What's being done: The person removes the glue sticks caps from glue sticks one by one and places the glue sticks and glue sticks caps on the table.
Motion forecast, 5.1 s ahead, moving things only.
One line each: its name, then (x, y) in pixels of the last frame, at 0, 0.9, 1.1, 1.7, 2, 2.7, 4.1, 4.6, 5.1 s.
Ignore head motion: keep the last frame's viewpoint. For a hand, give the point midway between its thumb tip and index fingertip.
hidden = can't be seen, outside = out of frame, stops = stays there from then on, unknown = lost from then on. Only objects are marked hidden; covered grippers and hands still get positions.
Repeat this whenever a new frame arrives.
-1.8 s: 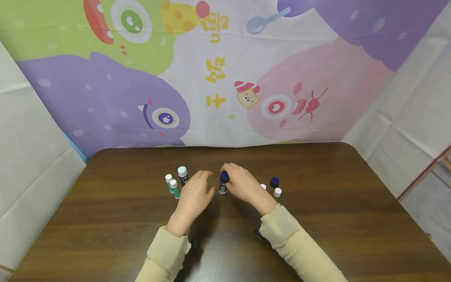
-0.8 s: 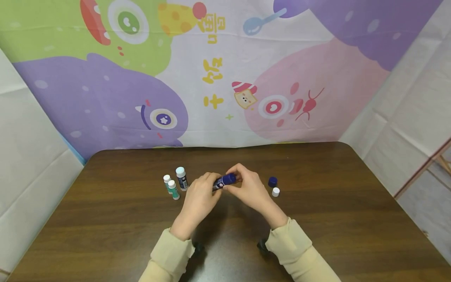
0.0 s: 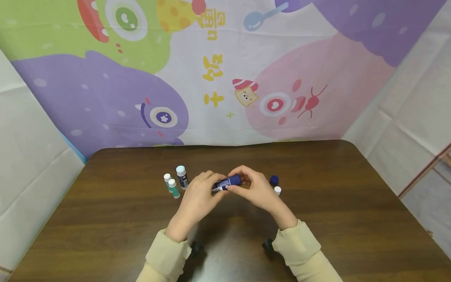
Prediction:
dark blue glue stick: (221, 186) (216, 187) (216, 188) (216, 188) (217, 187) (192, 170) (151, 174) (155, 180) (154, 180)
dark blue cap: (235, 180) (232, 186) (232, 186) (233, 187) (236, 185) (243, 178) (249, 187) (250, 192) (250, 190)
left hand: (225, 183) (220, 187) (220, 187) (219, 187) (219, 186) (194, 168) (153, 173) (155, 178) (155, 179)
right hand: (226, 180) (223, 186) (223, 186) (223, 187) (224, 184) (232, 175) (242, 185) (245, 191) (246, 188)

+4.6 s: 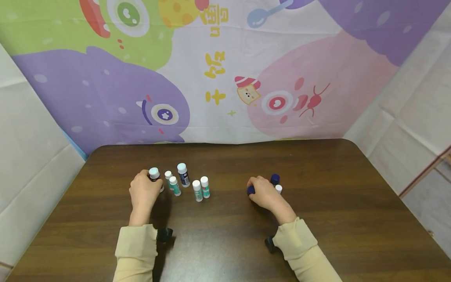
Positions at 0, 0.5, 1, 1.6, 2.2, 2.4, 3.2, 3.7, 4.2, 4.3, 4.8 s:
green glue stick: (206, 190) (206, 190) (206, 190) (206, 190) (206, 190) (205, 191) (208, 191) (215, 184) (212, 181) stops
white cap: (204, 180) (204, 180) (204, 180) (204, 180) (204, 180) (205, 181) (208, 183) (228, 180) stops
left hand: (156, 176) (156, 177) (155, 174) (163, 162) (193, 171) (198, 173) (200, 181) (207, 179) (215, 179) stops
right hand: (246, 189) (248, 186) (248, 184) (229, 179) (207, 181) (204, 180) (206, 184) (221, 180) stops

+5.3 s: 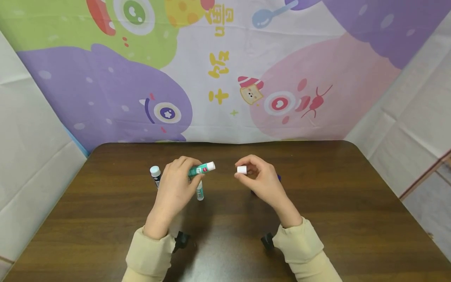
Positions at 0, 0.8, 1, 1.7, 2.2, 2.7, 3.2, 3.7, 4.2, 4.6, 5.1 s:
green glue stick: (202, 169) (167, 164) (163, 165) (162, 186) (163, 192) stops
white cap: (242, 169) (238, 179) (238, 183) (244, 191) (240, 190) (238, 190) (240, 190) (241, 190) (241, 190) hidden hidden
green glue stick: (200, 193) (200, 193) (200, 193) (200, 193) (200, 193) (200, 193) (200, 193) (200, 194) (205, 196) (204, 188) (210, 184)
white cap: (199, 183) (199, 183) (199, 183) (199, 183) (199, 183) (199, 183) (199, 183) (204, 186) (209, 188) (214, 181) (224, 180)
left hand: (201, 169) (167, 164) (164, 165) (162, 181) (160, 186) (161, 186) (159, 183) (158, 177) (162, 176) (179, 176) (212, 181)
right hand: (233, 169) (232, 178) (232, 181) (240, 191) (237, 188) (233, 187) (208, 182) (197, 185) (205, 187) (209, 181) (217, 180)

